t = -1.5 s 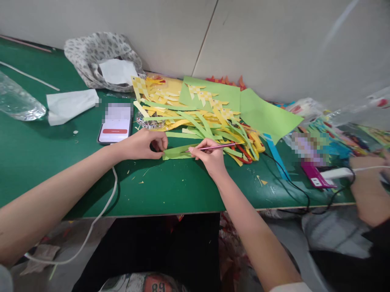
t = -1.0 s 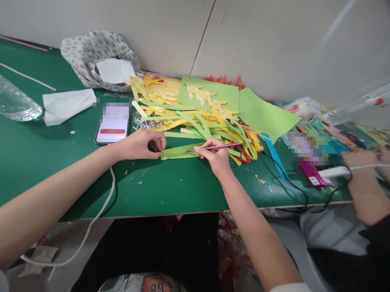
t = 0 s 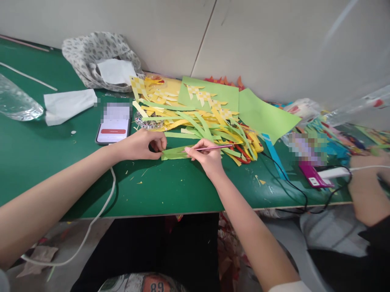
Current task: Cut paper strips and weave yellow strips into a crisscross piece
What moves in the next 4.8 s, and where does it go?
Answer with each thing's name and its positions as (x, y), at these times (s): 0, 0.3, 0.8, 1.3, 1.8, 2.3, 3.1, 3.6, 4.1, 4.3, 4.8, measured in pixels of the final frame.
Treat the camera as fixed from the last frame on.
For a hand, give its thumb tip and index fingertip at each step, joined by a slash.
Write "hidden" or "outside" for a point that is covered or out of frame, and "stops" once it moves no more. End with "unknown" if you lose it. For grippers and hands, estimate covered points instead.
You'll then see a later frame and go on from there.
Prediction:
left hand: (159, 154)/(162, 150) (160, 154)/(163, 150) (162, 155)/(165, 149) (168, 154)/(173, 139) (166, 155)/(170, 147) (168, 156)/(165, 154) stops
right hand: (185, 148)/(193, 152) (181, 149)/(189, 153) (189, 148)/(197, 152) (180, 150)/(189, 154) (183, 149)/(191, 153) (185, 149)/(192, 153) (189, 149)/(197, 153) (188, 149)/(196, 153) (188, 150)/(196, 154) (191, 148)/(199, 153) (194, 148)/(202, 152)

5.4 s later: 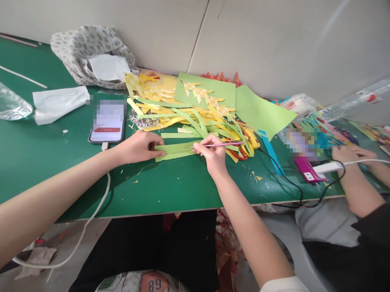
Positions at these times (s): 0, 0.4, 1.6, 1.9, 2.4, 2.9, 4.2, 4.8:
pink craft knife: (219, 145) (220, 152) (224, 147) (232, 152) (211, 161) (200, 154) (202, 148) (200, 147)
wide folded green paper strip: (179, 151) (184, 111) (177, 143) (177, 150) (176, 150) (168, 148) stops
left hand: (166, 154)/(159, 152) (170, 136)/(163, 131) (156, 142)/(159, 137) (164, 151)/(164, 140) (162, 146)/(165, 141) (162, 147)/(167, 138) stops
right hand: (194, 143)/(203, 148) (201, 134)/(196, 140) (206, 137)/(221, 135) (229, 134)/(224, 130) (214, 152)/(200, 139) (178, 150)/(181, 149) (181, 141)/(183, 149) (178, 144)/(183, 149)

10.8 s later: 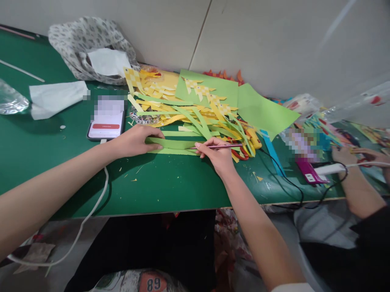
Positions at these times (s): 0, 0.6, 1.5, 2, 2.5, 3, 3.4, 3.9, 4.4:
pink craft knife: (218, 147) (223, 150) (209, 146) (219, 147) (224, 148) (231, 147) (236, 148) (245, 151) (218, 148)
right hand: (196, 144)/(201, 148) (197, 144)/(203, 149) (186, 144)/(192, 149) (196, 144)/(201, 149) (200, 146)/(206, 149) (207, 145)/(213, 149) (212, 146)/(218, 149) (221, 146)/(227, 151) (194, 144)/(200, 148)

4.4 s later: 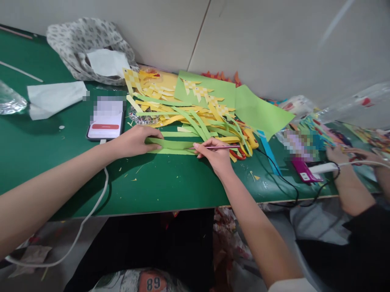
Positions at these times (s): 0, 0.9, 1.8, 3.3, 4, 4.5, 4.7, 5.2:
pink craft knife: (216, 148) (234, 148) (204, 146) (222, 148) (239, 148) (216, 139) (213, 135) (235, 127)
wide folded green paper strip: (173, 147) (175, 147) (170, 147) (174, 147) (176, 146) (176, 123) (175, 119) (170, 112)
narrow green paper strip: hidden hidden hidden hidden (176, 152) (170, 139) (175, 137) (212, 124)
left hand: (162, 147)/(163, 142) (162, 147)/(163, 141) (162, 147)/(163, 143) (162, 147)/(163, 142) (162, 147)/(162, 142) (166, 133)/(161, 134) (166, 132)/(164, 132) (163, 124)/(160, 128)
right hand: (193, 144)/(199, 148) (210, 146)/(215, 149) (178, 143)/(186, 148) (200, 144)/(205, 148) (217, 141)/(222, 145) (196, 127)/(206, 129) (189, 126)/(202, 127) (222, 119)/(233, 122)

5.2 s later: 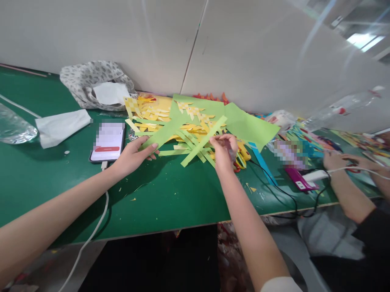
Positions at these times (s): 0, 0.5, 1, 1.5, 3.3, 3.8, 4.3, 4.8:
pink craft knife: (224, 143) (193, 155) (202, 153) (212, 156) (194, 157) (186, 162) stops
wide folded green paper strip: (165, 133) (168, 140) (169, 142) (169, 162) (168, 147) (169, 152) stops
left hand: (159, 144)/(157, 148) (162, 150)/(163, 154) (165, 153)/(164, 156) (165, 166)/(164, 162) unknown
right hand: (212, 136)/(222, 138) (170, 145)/(181, 146) (186, 137)/(195, 143) (191, 144)/(205, 143) (193, 149)/(189, 151) (177, 158)/(179, 159) stops

